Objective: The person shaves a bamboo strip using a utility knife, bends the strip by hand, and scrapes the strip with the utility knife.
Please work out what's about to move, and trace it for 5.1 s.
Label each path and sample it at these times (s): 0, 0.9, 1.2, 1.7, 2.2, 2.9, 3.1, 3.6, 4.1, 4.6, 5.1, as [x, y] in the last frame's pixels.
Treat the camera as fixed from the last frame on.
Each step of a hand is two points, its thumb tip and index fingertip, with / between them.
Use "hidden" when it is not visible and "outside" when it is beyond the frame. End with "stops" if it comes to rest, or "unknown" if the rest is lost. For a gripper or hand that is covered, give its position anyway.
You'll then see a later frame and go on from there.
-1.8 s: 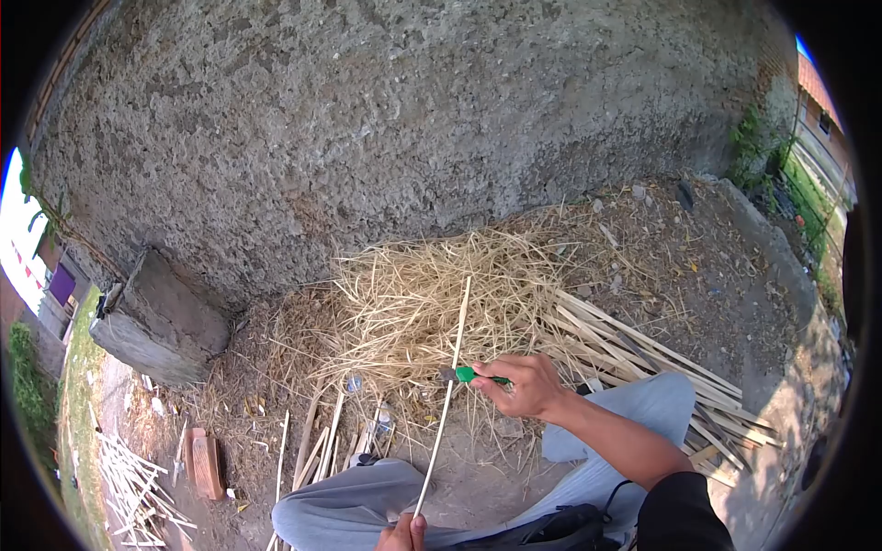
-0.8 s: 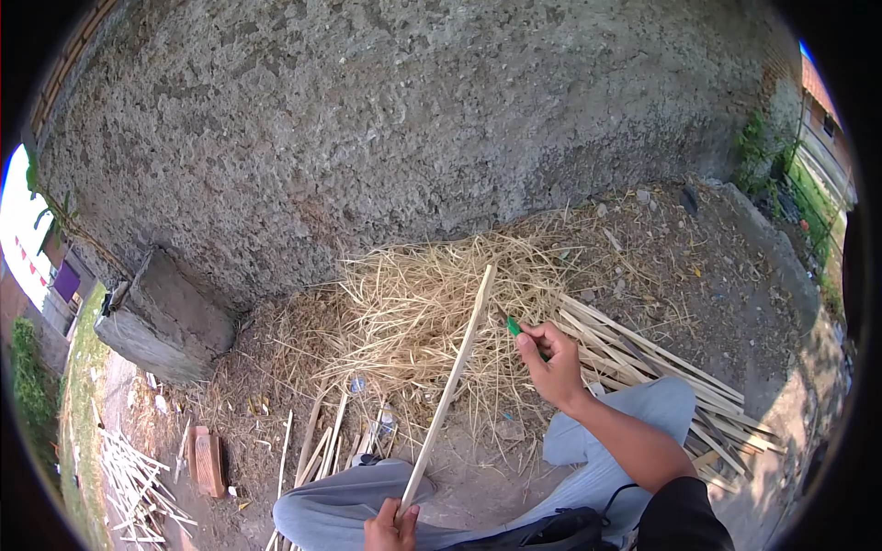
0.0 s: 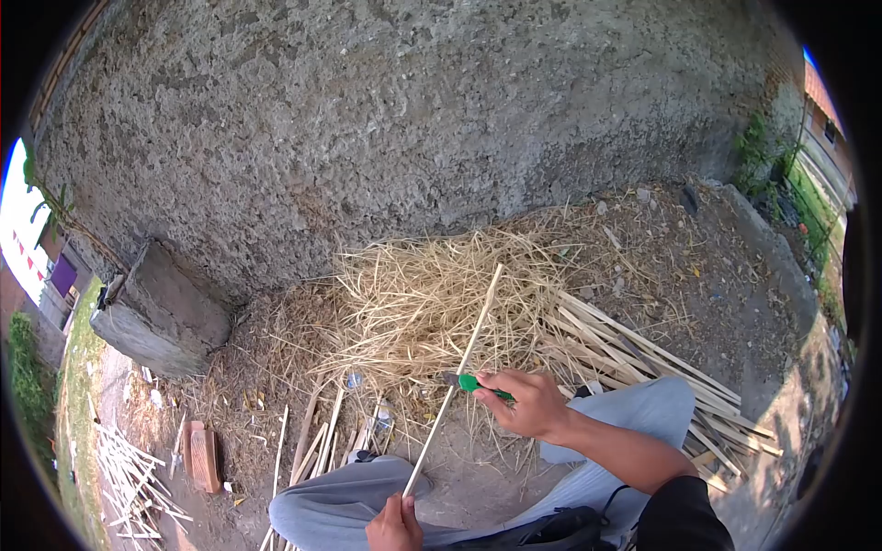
long bamboo strip: [446, 401] [455, 377] [448, 381] [456, 400] [442, 397] [437, 392] [440, 386] [444, 370] [448, 379] [468, 392] [430, 394]
green utility knife: [478, 386] [468, 403] [469, 400] [473, 401] [462, 421] [456, 427] [454, 428] [456, 409] [473, 367] [554, 286] [451, 423]
left hand: [408, 501]/[404, 504] [443, 441]/[439, 445] [434, 434]/[438, 433] [441, 436]/[458, 428] [428, 424]/[443, 427] [426, 424]/[437, 434] [427, 426]/[438, 436] [427, 426]/[439, 439] [431, 432]/[444, 448] [429, 451]/[439, 467] [417, 430]/[431, 441]
right hand: [478, 396]/[483, 382] [469, 412]/[476, 400] [468, 412]/[477, 400] [470, 407]/[477, 402] [462, 428]/[469, 418] [457, 436]/[463, 425] [457, 436]/[460, 425] [457, 417]/[458, 403] [476, 365]/[482, 357] [549, 287]/[554, 290] [452, 430]/[457, 419]

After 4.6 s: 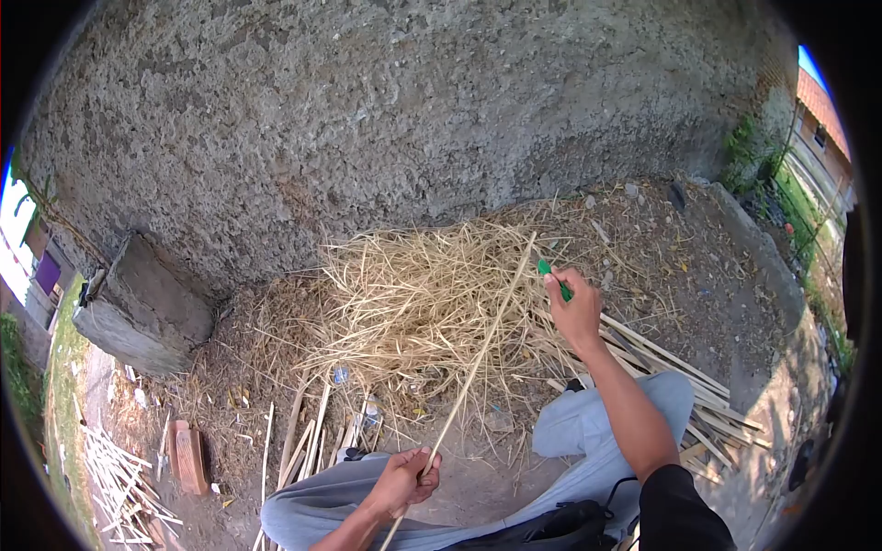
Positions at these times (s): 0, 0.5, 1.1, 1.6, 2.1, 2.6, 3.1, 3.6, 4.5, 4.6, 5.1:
long bamboo strip: [466, 387] [426, 389] [431, 379] [434, 373] [449, 385] [432, 387] [448, 383] [474, 398] [423, 389] stops
green utility knife: [551, 277] [450, 419] [448, 412] [451, 407] [477, 372] [447, 421] [475, 359] [535, 292] [460, 401] [457, 405] [446, 422]
left hand: [427, 449]/[438, 466] [413, 427]/[428, 439] [421, 423]/[434, 436] [423, 423]/[436, 436] [425, 434]/[437, 448] [419, 424]/[431, 436] [431, 436]/[442, 453] [439, 471]/[448, 488] [411, 429]/[431, 431] [411, 428]/[432, 432] [416, 425]/[430, 441]
right hand: [547, 278]/[551, 281] [451, 427]/[456, 415] [450, 422]/[450, 407] [453, 415]/[452, 399] [478, 377]/[483, 371] [448, 431]/[450, 420] [474, 365]/[480, 355] [532, 294]/[537, 293] [459, 406]/[465, 396] [456, 415]/[459, 402] [449, 430]/[451, 420]

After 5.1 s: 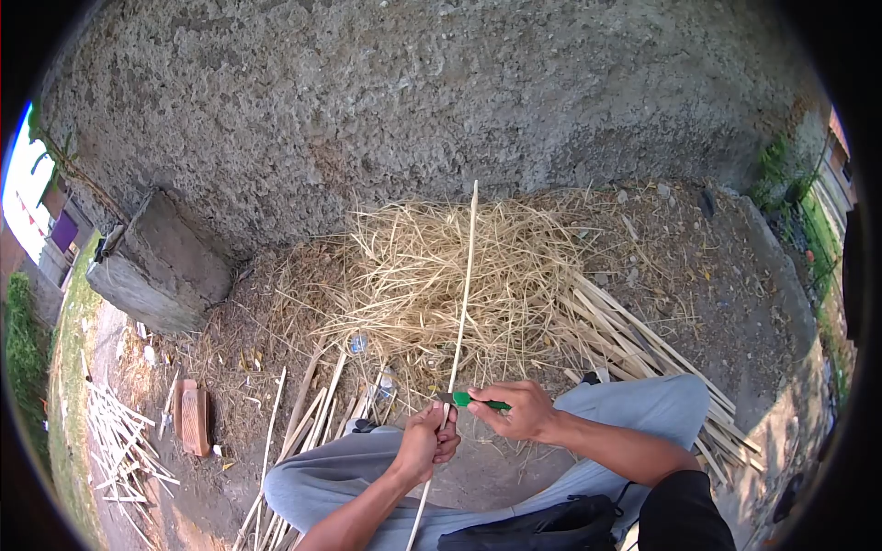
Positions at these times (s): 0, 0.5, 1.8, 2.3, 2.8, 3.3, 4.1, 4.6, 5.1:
long bamboo strip: [456, 361] [459, 353] [466, 357] [491, 363] [509, 364] [506, 378] [501, 375] [480, 376] [519, 391]
green utility knife: [471, 401] [473, 396] [477, 402] [522, 335] [564, 275] [570, 274] [562, 271] [530, 276] [580, 231]
left hand: [439, 402]/[452, 419] [443, 401]/[455, 420] [445, 407]/[457, 424] [460, 433]/[466, 453] [459, 447]/[465, 468] [455, 447]/[462, 470] [438, 467]/[444, 486] [437, 493]/[434, 502] [416, 519]/[414, 521]
right hand: [474, 409]/[476, 399] [475, 406]/[476, 391] [479, 412]/[483, 400] [518, 347]/[521, 336] [566, 276]/[570, 270] [566, 275]/[571, 271] [568, 277]/[573, 265] [543, 274]/[545, 274] [585, 239]/[583, 239]

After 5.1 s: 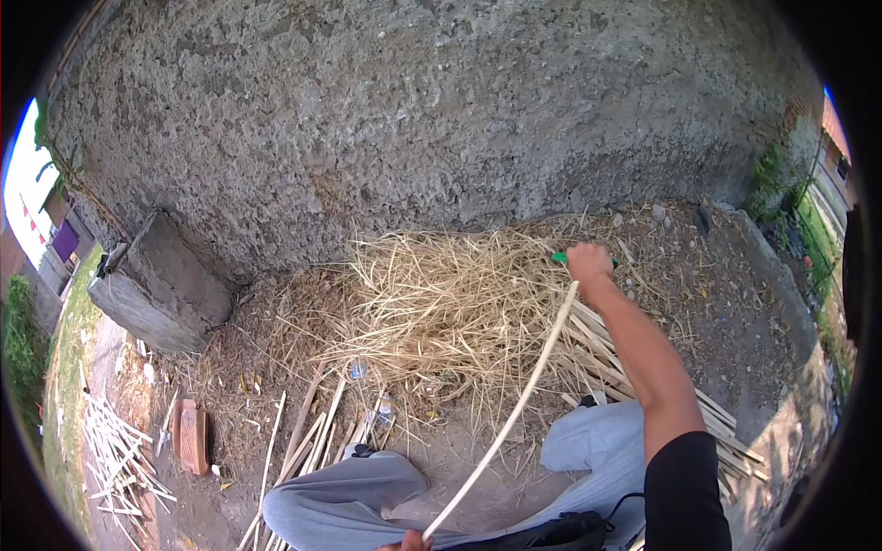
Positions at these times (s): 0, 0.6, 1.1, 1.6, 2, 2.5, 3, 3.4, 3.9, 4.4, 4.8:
long bamboo strip: [513, 417] [437, 394] [454, 390] [455, 409] [422, 408] [453, 401] [484, 415] [414, 413] [473, 371] [487, 364] [485, 347]
green utility knife: [573, 259] [542, 306] [501, 330] [511, 310] [571, 290] [559, 334] [576, 325] [606, 305] [562, 356] [611, 335] [635, 318]
left hand: [413, 539]/[410, 541] [400, 514]/[406, 518] [410, 504]/[418, 532] [418, 520]/[426, 540] [385, 526]/[386, 542] [400, 489]/[411, 522] [399, 508]/[411, 541] [375, 455]/[359, 441] [447, 395]/[440, 377] [425, 411]/[397, 353] [365, 387]/[357, 372]
right hand: [578, 267]/[577, 267] [545, 317]/[547, 318] [518, 331]/[515, 331] [524, 306]/[524, 304] [581, 301]/[582, 296] [526, 357]/[530, 351] [554, 318]/[542, 322] [580, 294]/[577, 304] [536, 346]/[529, 348] [595, 308]/[591, 317] [629, 283]/[622, 291]

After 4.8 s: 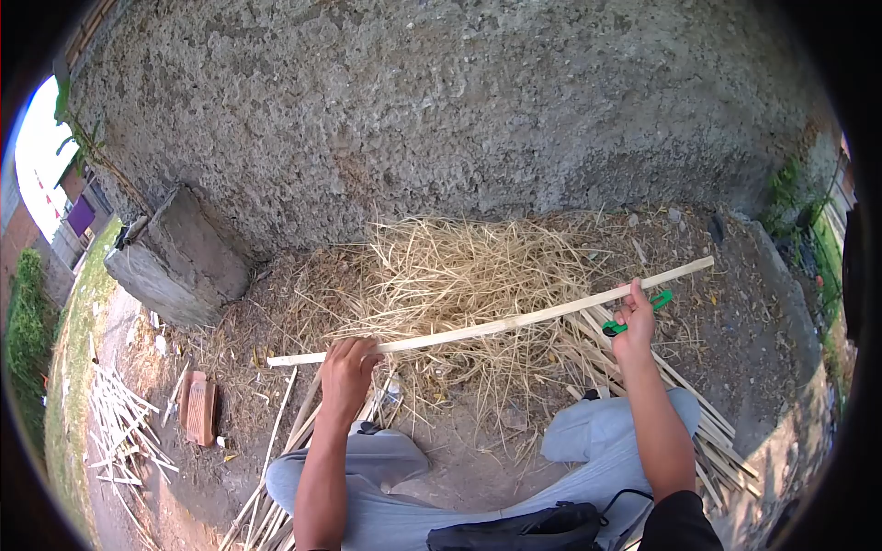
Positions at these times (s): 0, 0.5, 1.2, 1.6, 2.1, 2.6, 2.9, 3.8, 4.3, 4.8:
long bamboo strip: [496, 326] [500, 327] [511, 329] [513, 332] [485, 316] [473, 338] [484, 140] [587, 278] [509, 300] [501, 296]
green utility knife: [641, 311] [642, 303] [641, 300] [647, 308] [626, 302] [547, 346] [596, 295] [582, 306] [518, 353] [491, 381]
left hand: [379, 359]/[372, 344] [384, 351]/[372, 355] [398, 357]/[388, 366] [414, 368]/[402, 355] [391, 353]/[378, 345] [389, 352]/[377, 340] [409, 361]/[375, 328] [478, 392]/[468, 378] [473, 391]/[473, 405] [457, 390]/[467, 406]
right hand: [636, 277]/[630, 284] [650, 274]/[633, 273] [641, 275]/[625, 281] [653, 280]/[638, 280] [610, 294]/[607, 296] [555, 338]/[543, 322] [585, 291]/[583, 285] [556, 304]/[550, 300] [517, 361]/[524, 346] [491, 390]/[488, 370]

